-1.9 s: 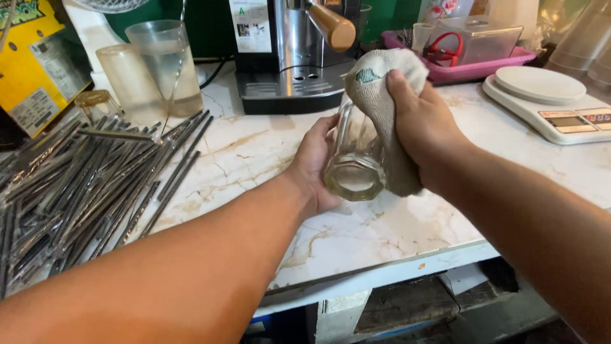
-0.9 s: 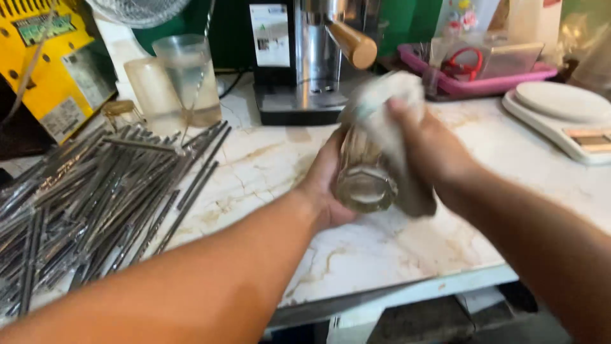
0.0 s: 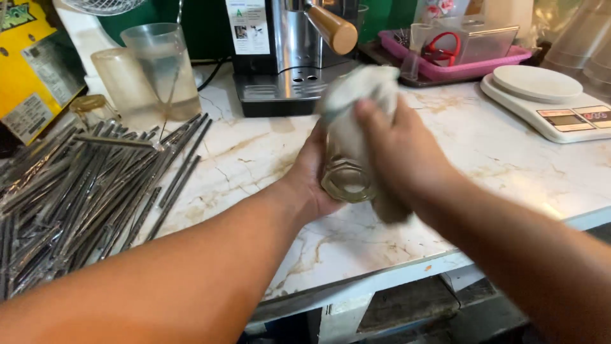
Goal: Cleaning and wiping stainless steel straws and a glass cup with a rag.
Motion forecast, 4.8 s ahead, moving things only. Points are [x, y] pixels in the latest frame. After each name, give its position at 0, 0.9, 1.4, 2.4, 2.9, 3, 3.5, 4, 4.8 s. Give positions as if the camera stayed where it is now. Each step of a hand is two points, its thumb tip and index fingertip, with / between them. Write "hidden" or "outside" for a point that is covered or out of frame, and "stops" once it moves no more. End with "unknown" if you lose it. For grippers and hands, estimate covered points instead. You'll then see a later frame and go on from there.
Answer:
clear glass mug: [351, 153] [348, 148] [351, 131] [343, 153] [353, 143] [350, 156] [350, 141] [358, 142] [340, 152]
grey rag: [365, 124] [370, 127] [347, 132] [347, 126] [378, 110] [368, 128] [374, 104] [382, 102] [345, 126]
left hand: [331, 112]/[371, 124] [336, 98]/[380, 114] [327, 106]/[371, 122] [334, 114]/[367, 124] [332, 110]/[373, 127] [337, 114]/[376, 126] [329, 106]/[366, 120] [332, 110]/[369, 119] [332, 103]/[368, 115]
right hand: [375, 95]/[368, 95] [364, 115]/[367, 98] [351, 122]/[376, 89] [361, 98]/[361, 93] [373, 78]/[350, 109] [380, 97]/[369, 106] [375, 72]/[362, 91] [400, 77]/[382, 102] [366, 90]/[368, 93]

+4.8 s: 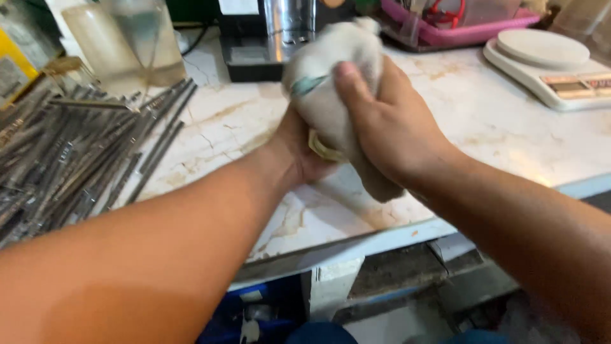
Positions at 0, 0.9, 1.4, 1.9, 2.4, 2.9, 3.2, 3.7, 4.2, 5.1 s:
clear glass mug: [334, 124] [349, 107] [342, 121] [349, 119] [333, 95] [304, 81] [306, 77] [304, 84] [302, 81] [299, 75]
grey rag: [339, 96] [391, 72] [349, 86] [382, 84] [423, 124] [361, 143] [361, 148] [368, 149] [368, 143] [350, 144]
left hand: [325, 70]/[364, 84] [333, 70]/[372, 91] [318, 73]/[364, 88] [328, 78]/[370, 102] [298, 62]/[346, 90] [315, 70]/[334, 78] [316, 64]/[337, 76] [313, 72]/[330, 82] [309, 65]/[333, 78] [310, 61]/[336, 80]
right hand: [362, 53]/[365, 61] [408, 49]/[378, 76] [352, 57]/[349, 60] [398, 52]/[363, 77] [440, 86]/[410, 94] [394, 105]/[359, 108] [383, 111]/[353, 111] [378, 105]/[350, 118] [384, 103]/[365, 119] [343, 123]/[318, 131]

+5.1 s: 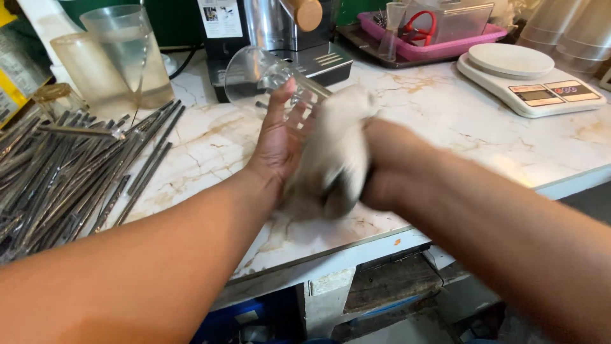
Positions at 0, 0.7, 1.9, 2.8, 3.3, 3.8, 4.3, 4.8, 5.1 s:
clear glass mug: [282, 91] [322, 141] [357, 129] [357, 135] [345, 122] [355, 129] [364, 129] [361, 103] [340, 113]
grey rag: [332, 155] [503, 107] [425, 118] [386, 135] [385, 113] [373, 128] [375, 130] [373, 102] [350, 113]
left hand: [289, 78]/[318, 94] [293, 101]/[359, 136] [350, 195]/[368, 97] [335, 182]/[368, 84] [323, 186]/[345, 124] [338, 186]/[358, 98] [342, 146]/[367, 82] [340, 135]/[358, 55] [276, 68]/[298, 95]
right hand: [325, 135]/[302, 142] [506, 57]/[471, 89] [426, 114]/[427, 102] [401, 107]/[372, 116] [494, 140]/[424, 71] [382, 143]/[389, 143] [392, 115]/[380, 144] [389, 95]/[367, 118] [380, 121]/[360, 137]

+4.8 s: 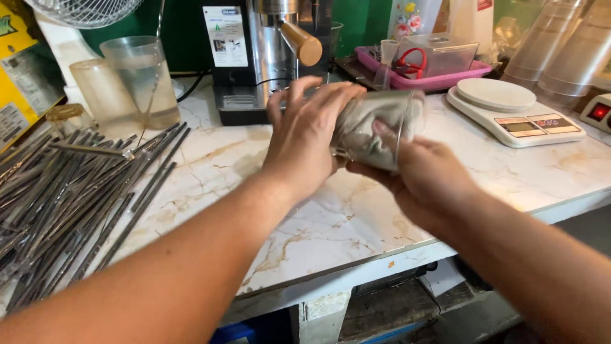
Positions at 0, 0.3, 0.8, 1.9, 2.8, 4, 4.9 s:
clear glass mug: [361, 129] [342, 137] [288, 142] [269, 139] [280, 151] [284, 149] [281, 144]
grey rag: [372, 129] [352, 137] [290, 142] [343, 139] [308, 105] [334, 137] [314, 114]
left hand: [342, 157]/[359, 89] [287, 97]/[304, 119] [264, 101]/[291, 105] [236, 105]/[262, 110] [259, 97]/[304, 108] [261, 109]/[292, 119] [258, 103]/[290, 112]
right hand: [386, 124]/[366, 142] [379, 145]/[360, 159] [290, 144]/[306, 156] [379, 130]/[366, 129] [280, 150]/[278, 120] [316, 161]/[336, 113] [305, 138]/[313, 95]

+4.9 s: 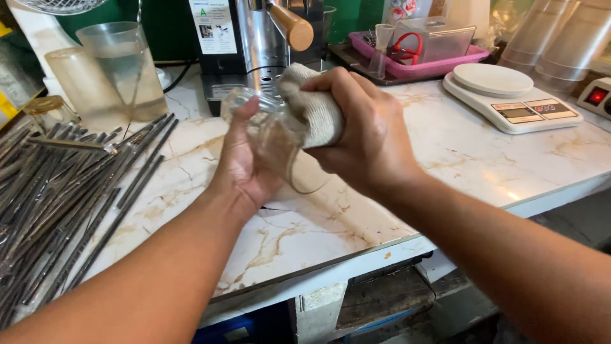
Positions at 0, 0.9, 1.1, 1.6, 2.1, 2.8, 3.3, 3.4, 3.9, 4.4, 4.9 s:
clear glass mug: [277, 139] [271, 140] [270, 134] [272, 137] [274, 141] [281, 140] [271, 144] [272, 137] [270, 142] [280, 144] [263, 139]
grey rag: [311, 107] [321, 128] [323, 130] [320, 114] [304, 115] [309, 110] [321, 166] [329, 142] [319, 119] [308, 115] [310, 159]
left hand: [251, 96]/[286, 105] [223, 100]/[276, 97] [220, 104]/[268, 98] [237, 104]/[275, 107] [213, 103]/[283, 106] [218, 97]/[274, 104] [233, 107]/[277, 110] [234, 104]/[282, 114] [235, 108]/[286, 107] [227, 97]/[291, 114] [229, 111]/[279, 116]
right hand: [303, 134]/[311, 87] [299, 133]/[323, 106] [301, 132]/[318, 104] [297, 138]/[315, 95] [307, 138]/[299, 96] [301, 130]/[307, 93] [302, 146]/[319, 136] [303, 137]/[323, 120] [298, 134]/[323, 104] [315, 142]/[310, 96] [299, 135]/[300, 142]

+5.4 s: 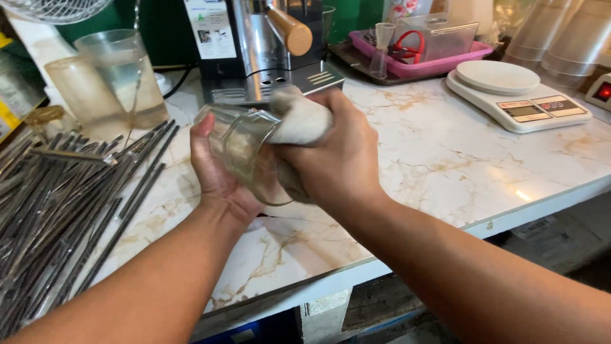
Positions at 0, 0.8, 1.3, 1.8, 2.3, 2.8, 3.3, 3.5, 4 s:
clear glass mug: [250, 151] [346, 198] [318, 208] [313, 145] [321, 125] [357, 153] [302, 146] [291, 137] [300, 139]
grey rag: [300, 124] [387, 120] [384, 135] [429, 175] [387, 155] [402, 136] [388, 140] [371, 197] [385, 199]
left hand: [206, 114]/[256, 109] [335, 121]/[372, 149] [335, 119]/[373, 165] [281, 85]/[288, 119] [338, 117]/[294, 96] [344, 136]/[361, 150] [297, 112]/[356, 126] [283, 111]/[326, 123] [307, 125]/[336, 134]
right hand: [274, 144]/[304, 113] [391, 108]/[358, 112] [363, 94]/[342, 118] [460, 93]/[423, 117] [421, 90]/[375, 99] [403, 81]/[371, 97] [353, 145]/[391, 109] [359, 167]/[368, 149] [386, 135]/[344, 149]

